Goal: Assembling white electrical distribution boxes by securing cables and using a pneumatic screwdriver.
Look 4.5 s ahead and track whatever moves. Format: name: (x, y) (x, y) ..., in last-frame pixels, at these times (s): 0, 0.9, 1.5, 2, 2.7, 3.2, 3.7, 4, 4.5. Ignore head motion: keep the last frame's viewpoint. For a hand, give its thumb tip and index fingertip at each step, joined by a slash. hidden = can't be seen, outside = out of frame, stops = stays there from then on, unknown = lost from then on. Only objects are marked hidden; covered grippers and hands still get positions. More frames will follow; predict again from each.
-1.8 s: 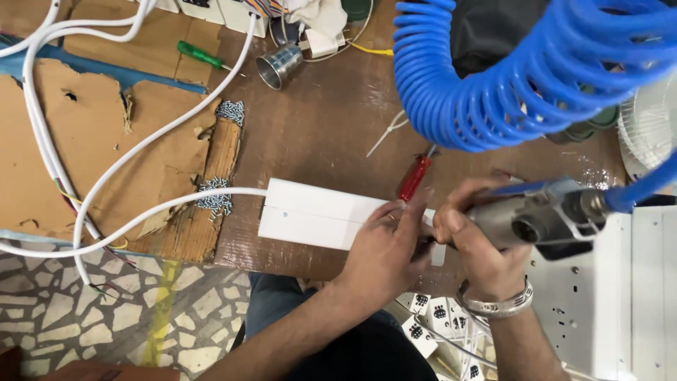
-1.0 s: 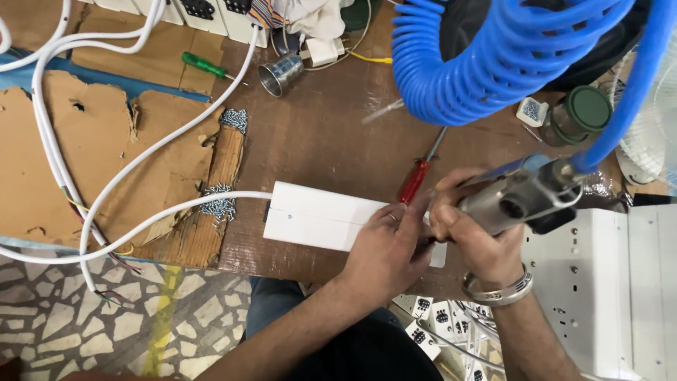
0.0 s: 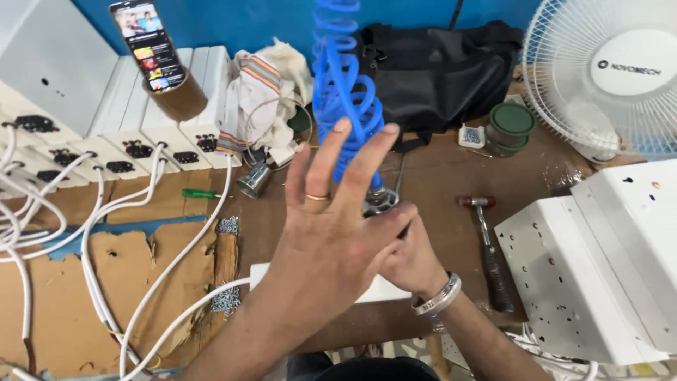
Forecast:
white rectangular metal box with cable: (333, 284) (317, 276) (316, 273) (324, 275) stops
silver pneumatic screwdriver with blue coiled hose: (381, 210) (395, 230) (458, 220) (559, 301) (432, 290) (447, 296) (470, 295) (488, 293) (528, 290)
left hand: (387, 238)/(408, 213) (383, 286)/(376, 256) (388, 281)/(384, 270) (253, 220)/(250, 215) (458, 303)/(447, 259) (399, 311)/(386, 289) (231, 318)/(229, 308) (245, 322)/(243, 315) (247, 303)/(242, 301)
right hand: (362, 246)/(363, 221) (364, 249)/(359, 230) (404, 245)/(403, 217) (520, 306)/(506, 276) (416, 327)/(413, 314) (449, 334)/(453, 308) (562, 286)/(563, 283) (523, 272)/(519, 267) (490, 295)/(488, 270)

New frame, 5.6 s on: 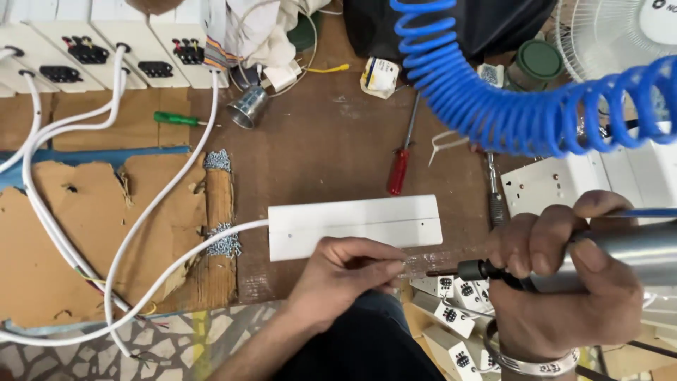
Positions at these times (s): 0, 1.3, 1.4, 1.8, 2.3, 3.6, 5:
white rectangular metal box with cable: (354, 226) (354, 229) (352, 229) (350, 227) (350, 229) (354, 228) (370, 244)
silver pneumatic screwdriver with blue coiled hose: (598, 262) (561, 233) (551, 228) (519, 217) (517, 220) (513, 215) (437, 205)
small silver screw: (407, 275) (427, 235) (426, 225) (422, 224) hidden hidden (434, 219)
left hand: (391, 270)/(400, 261) (428, 246)/(430, 202) (428, 240)/(431, 193) (426, 238)/(426, 185) (426, 236)/(424, 183) (426, 237)/(425, 176) (295, 279)/(282, 227)
right hand: (585, 252)/(570, 224) (507, 229)/(519, 196) (497, 223)/(513, 186) (471, 218)/(492, 193) (462, 227)/(470, 199) (458, 219)/(471, 189) (415, 275)/(405, 224)

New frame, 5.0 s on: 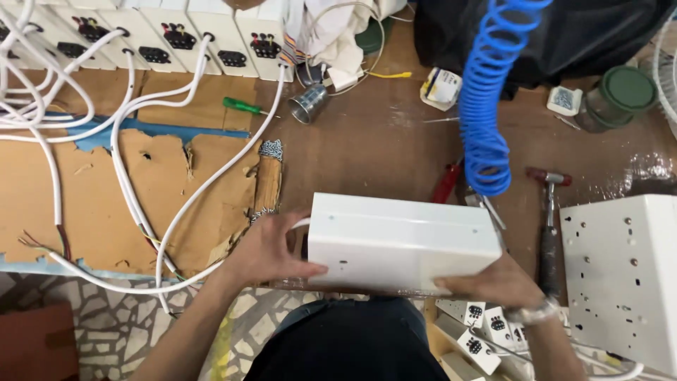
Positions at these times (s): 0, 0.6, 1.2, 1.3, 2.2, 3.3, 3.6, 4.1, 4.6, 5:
white rectangular metal box with cable: (402, 243) (393, 251) (413, 253) (397, 245) (376, 247) (345, 254) (336, 252) (389, 244) (376, 237) (369, 249)
red-headed mallet with black grip: (549, 228) (549, 228) (549, 228) (549, 228) (206, 283) (161, 291) (387, 245) (345, 206) (427, 191) (511, 252)
left hand: (323, 264)/(319, 211) (301, 222)/(309, 265) (334, 234)/(352, 217) (316, 222)/(337, 213) (232, 280)/(242, 297) (252, 273)/(277, 262) (363, 266)/(366, 220) (403, 276)/(393, 223) (407, 277)/(399, 218) (420, 286)/(407, 217)
right hand: (443, 283)/(442, 230) (469, 224)/(450, 260) (542, 232)/(493, 218) (548, 222)/(524, 214) (311, 282)/(313, 192) (277, 306)/(295, 230) (426, 272)/(424, 243) (402, 181)/(434, 217) (485, 171)/(510, 218) (514, 244)/(552, 272)

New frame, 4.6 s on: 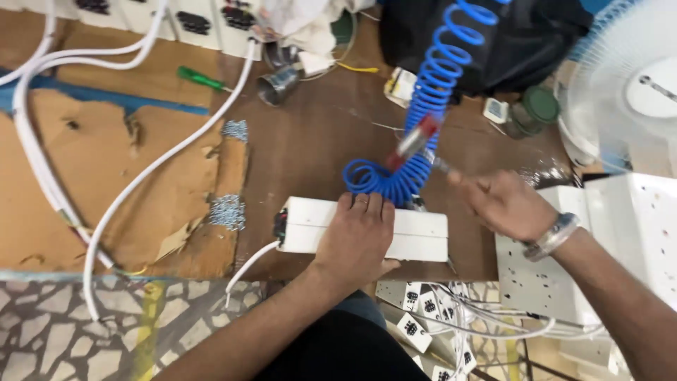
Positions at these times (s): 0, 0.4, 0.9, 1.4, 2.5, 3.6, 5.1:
silver pneumatic screwdriver with blue coiled hose: (472, 215) (472, 215) (472, 215) (433, 234) (446, 240) hidden (378, 257)
red-headed mallet with black grip: (457, 178) (506, 227) (497, 207) (451, 218) stops
left hand: (393, 265)/(388, 211) (403, 273)/(393, 211) (397, 264)/(384, 206) (293, 251)/(275, 234) (231, 250)/(223, 246) (376, 310)/(394, 304) (320, 275)/(325, 264)
right hand: (463, 172)/(478, 212) (478, 235)/(504, 258) (451, 225)/(462, 216) (417, 242)/(418, 223) (472, 220)/(466, 205) (501, 210)/(382, 172) (472, 200)/(454, 207)

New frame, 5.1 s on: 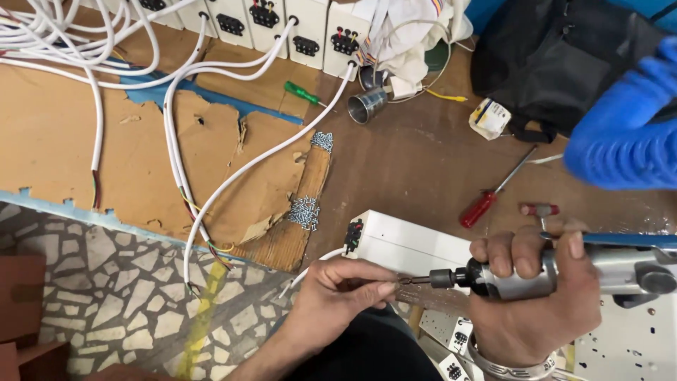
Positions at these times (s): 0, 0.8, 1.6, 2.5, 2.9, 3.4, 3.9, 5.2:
white rectangular metal box with cable: (423, 252) (423, 252) (426, 260) (432, 261) (431, 261) (433, 260) (433, 258) (447, 242)
silver pneumatic screwdriver with blue coiled hose: (566, 273) (569, 286) (514, 226) (492, 210) (479, 228) (469, 223) (457, 218) outside
small silver screw: (403, 280) (403, 283) (390, 241) (388, 237) (386, 236) hidden hidden hidden
left hand: (385, 288)/(390, 278) (391, 290)/(395, 272) (393, 252)/(385, 202) (390, 244)/(375, 194) (390, 243)/(375, 192) (390, 243)/(374, 190) (390, 239)/(371, 186) (396, 227)/(396, 217)
right hand: (575, 242)/(550, 246) (581, 262)/(543, 252) (474, 210)/(476, 190) (427, 209)/(432, 183) (414, 215)/(422, 195) (405, 215)/(414, 194) (403, 206)/(407, 200) outside

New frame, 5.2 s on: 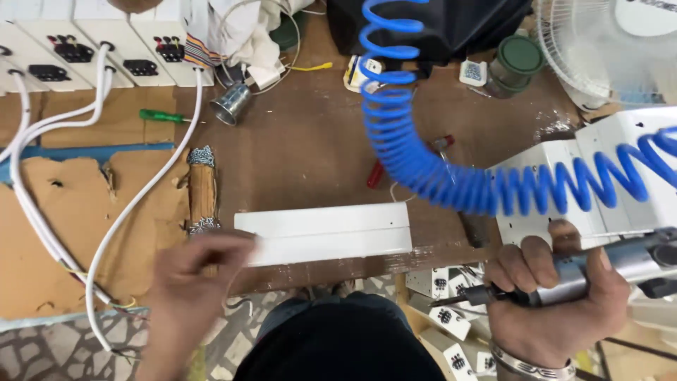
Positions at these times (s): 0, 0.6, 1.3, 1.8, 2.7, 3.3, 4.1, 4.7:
silver pneumatic screwdriver with blue coiled hose: (587, 273) (562, 200) (500, 196) (476, 199) (473, 208) (467, 204) (457, 202) (485, 159)
small silver screw: hidden (417, 257) (394, 230) (392, 233) (393, 234) (391, 231) (384, 221) (379, 216)
left hand: (244, 247)/(241, 236) (413, 264)/(407, 237) (397, 238)/(384, 200) (397, 249)/(378, 197) (391, 245)/(371, 190) (391, 244)/(372, 188) (385, 243)/(372, 187) (235, 248)/(224, 233)
right hand: (606, 257)/(557, 252) (580, 186)/(529, 175) (454, 202)/(444, 173) (428, 212)/(418, 180) (411, 218)/(418, 202) (410, 215)/(412, 201) (403, 213)/(407, 187) (465, 176)/(492, 158)

